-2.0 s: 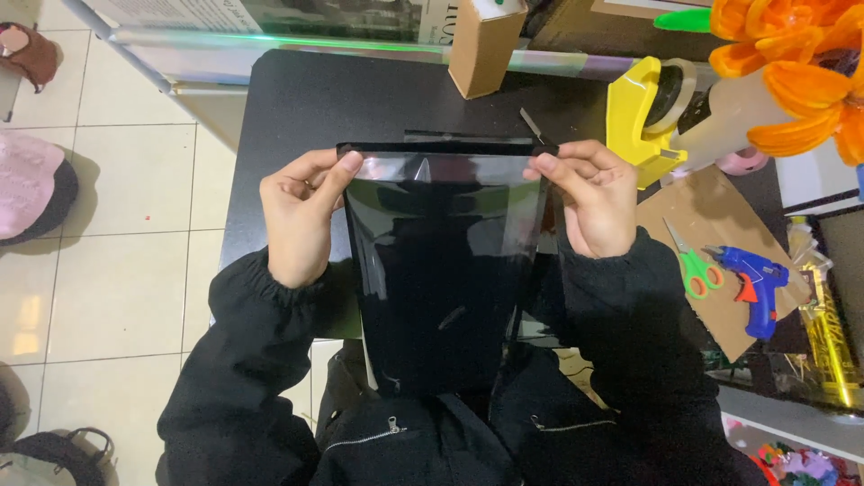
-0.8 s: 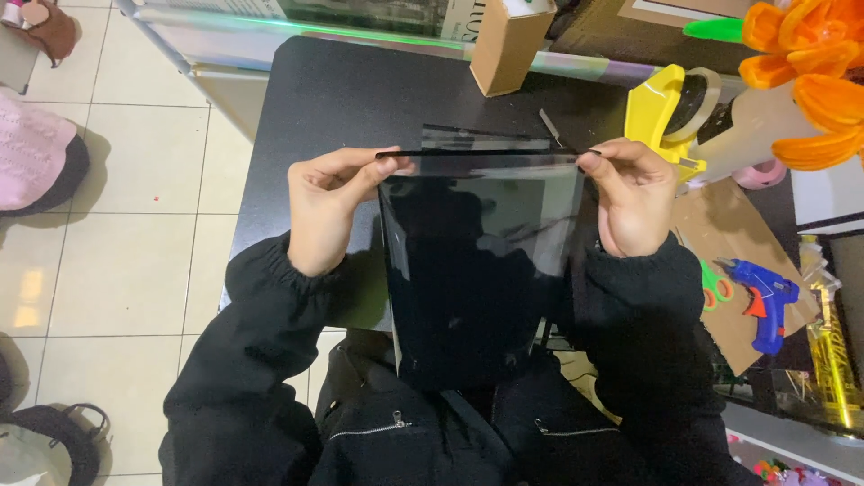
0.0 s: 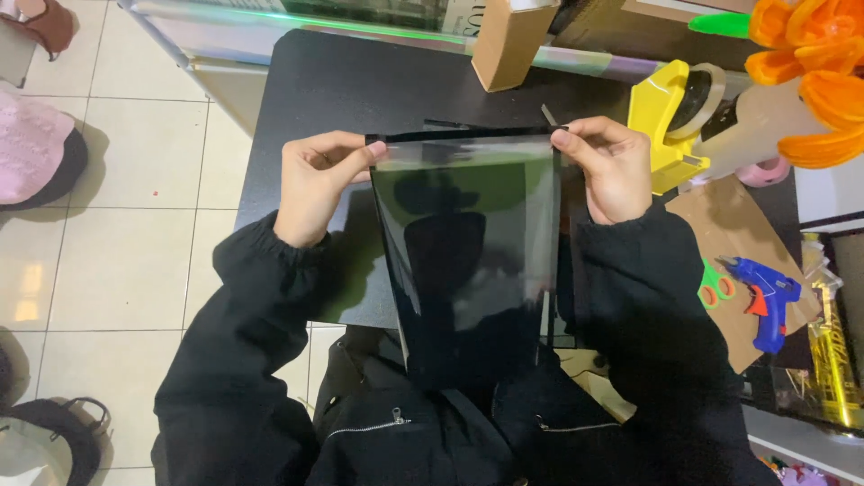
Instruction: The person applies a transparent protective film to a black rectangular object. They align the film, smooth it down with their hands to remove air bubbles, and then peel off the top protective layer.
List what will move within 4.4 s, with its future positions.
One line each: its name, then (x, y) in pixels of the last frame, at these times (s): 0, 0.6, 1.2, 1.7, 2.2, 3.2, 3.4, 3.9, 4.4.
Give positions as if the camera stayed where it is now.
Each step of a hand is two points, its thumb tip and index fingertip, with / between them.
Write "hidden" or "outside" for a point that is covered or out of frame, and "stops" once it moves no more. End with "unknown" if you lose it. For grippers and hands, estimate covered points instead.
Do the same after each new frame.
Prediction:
glossy black film sheet with clear border: (468, 257) (456, 249) (434, 212) (435, 210) (437, 210) (432, 205) stops
left hand: (382, 146)/(380, 141) (367, 141)/(364, 136) (358, 116)/(340, 111) (357, 116)/(357, 115) (357, 114)/(353, 120) (361, 176)/(356, 137) (364, 175)/(357, 168) (367, 230)/(358, 171) (365, 231)/(367, 209)
right hand: (554, 133)/(563, 125) (520, 128)/(529, 119) (478, 111)/(503, 112) (476, 111)/(489, 119) (474, 113)/(468, 110) (483, 172)/(479, 147) (488, 171)/(486, 165) (493, 238)/(485, 163) (496, 237)/(484, 221)

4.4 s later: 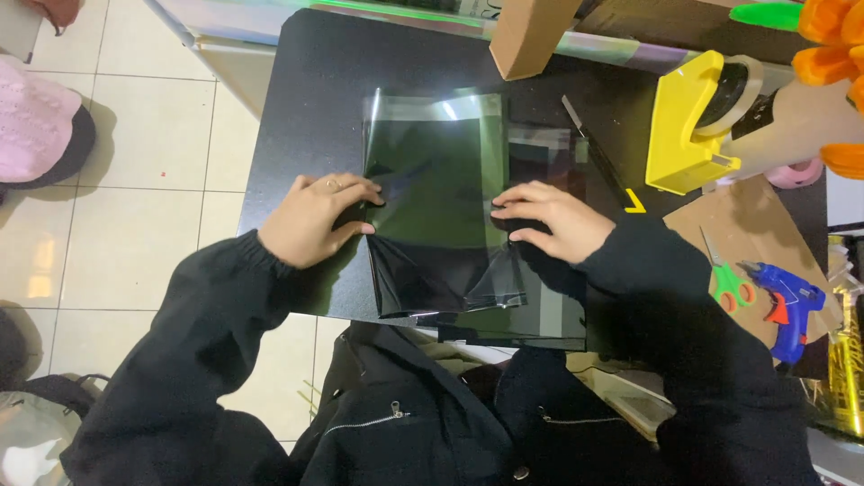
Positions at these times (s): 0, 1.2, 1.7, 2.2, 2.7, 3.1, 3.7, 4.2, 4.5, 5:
left hand: (374, 227)/(377, 204) (428, 306)/(454, 248) (490, 314)/(508, 279) (497, 318)/(510, 278) (500, 322)/(512, 275) (493, 304)/(510, 275) (490, 303)/(507, 275) (412, 278)/(434, 247) (371, 205)/(378, 200) (372, 193)/(377, 182)
right hand: (510, 237)/(497, 220) (515, 313)/(498, 222) (533, 297)/(520, 248) (540, 306)/(525, 294) (543, 308)/(523, 293) (523, 312)/(513, 303) (500, 245)/(485, 207) (499, 248)/(488, 201) stops

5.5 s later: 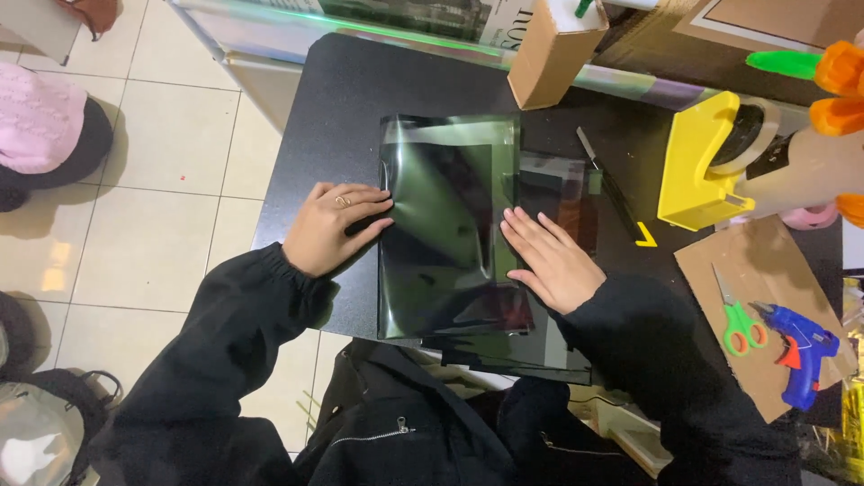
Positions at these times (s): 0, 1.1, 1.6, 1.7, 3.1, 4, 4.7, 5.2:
glossy black film sheet with clear border: (451, 225) (449, 224) (449, 230) (448, 227) (439, 239) stops
left hand: (387, 219)/(388, 209) (386, 262)/(387, 203) (385, 264)/(383, 204) (384, 263)/(382, 202) (362, 187)/(373, 169) (372, 329)/(373, 294) (375, 354)/(365, 341) (377, 278)/(376, 270)
right hand: (507, 273)/(499, 226) (488, 253)/(479, 218) (383, 209)/(373, 189) (384, 200)/(373, 178) (389, 162)/(372, 131) stops

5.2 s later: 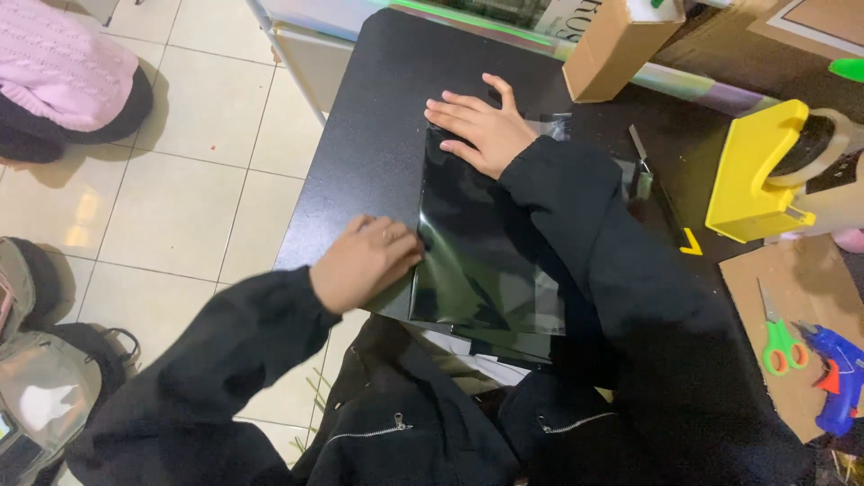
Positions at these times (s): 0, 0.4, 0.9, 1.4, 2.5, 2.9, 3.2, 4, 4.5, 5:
glossy black film sheet with clear border: (483, 232) (486, 228) (490, 226) (493, 217) stops
left hand: (417, 262)/(415, 253) (425, 188)/(429, 170) (429, 258)/(434, 166) stops
right hand: (442, 143)/(425, 111) (443, 142)/(425, 110) (444, 141)/(426, 114) (417, 284)/(425, 195) (552, 259)/(534, 224) (554, 292)/(539, 219) (556, 293)/(541, 251) (558, 337)/(542, 249) (547, 297)/(542, 246) (548, 343)/(541, 247)

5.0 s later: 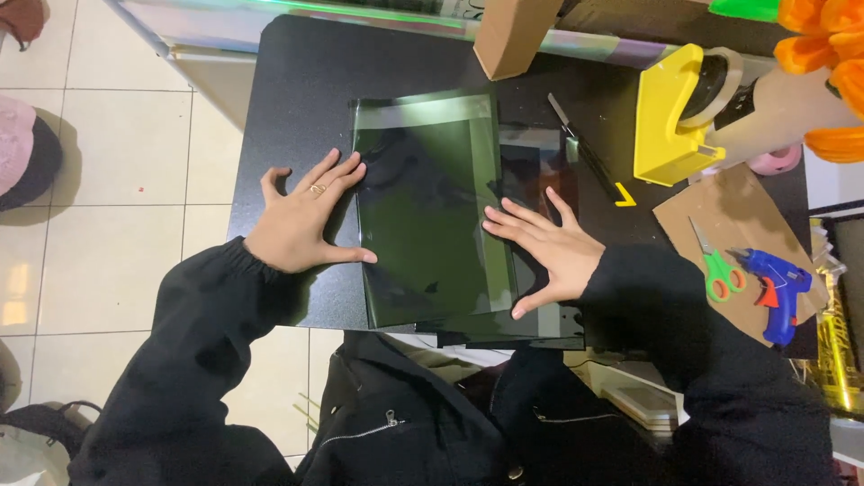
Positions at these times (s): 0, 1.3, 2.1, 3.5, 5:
glossy black film sheet with clear border: (435, 209) (432, 211) (438, 211) (446, 221) (524, 153)
left hand: (375, 259)/(362, 170) (375, 260)/(361, 170) (407, 119)/(402, 104) (484, 102)/(481, 98) (451, 33)/outside
right hand: (509, 320)/(484, 228) (468, 183)/(462, 146) (488, 126)/(486, 126) (491, 132)/(489, 130) (645, 50)/(661, 54)

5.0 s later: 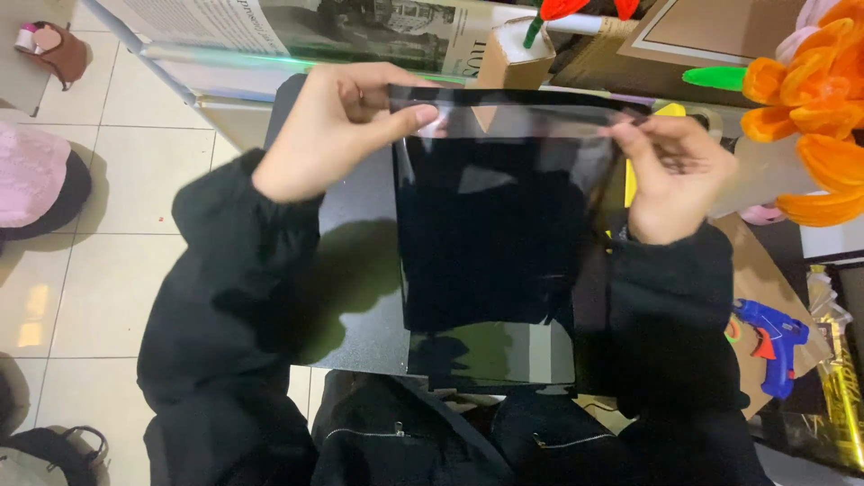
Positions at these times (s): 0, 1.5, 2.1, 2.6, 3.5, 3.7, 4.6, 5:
glossy black film sheet with clear border: (502, 216) (500, 231) (500, 225) (496, 224) (507, 226) (507, 225) (509, 243) (443, 265)
left hand: (428, 120)/(438, 88) (420, 107)/(434, 91) (418, 111)/(425, 106) (422, 107)/(437, 90) (433, 119)/(440, 86) (433, 117)/(439, 99) (412, 129)/(419, 159) (352, 138)/(354, 136)
right hand: (615, 124)/(629, 128) (628, 143)/(635, 140) (643, 137)/(655, 134) (645, 142)/(648, 136) (665, 144)/(676, 139) (666, 140)/(682, 144) (673, 150)/(684, 146) (523, 138)/(530, 135)

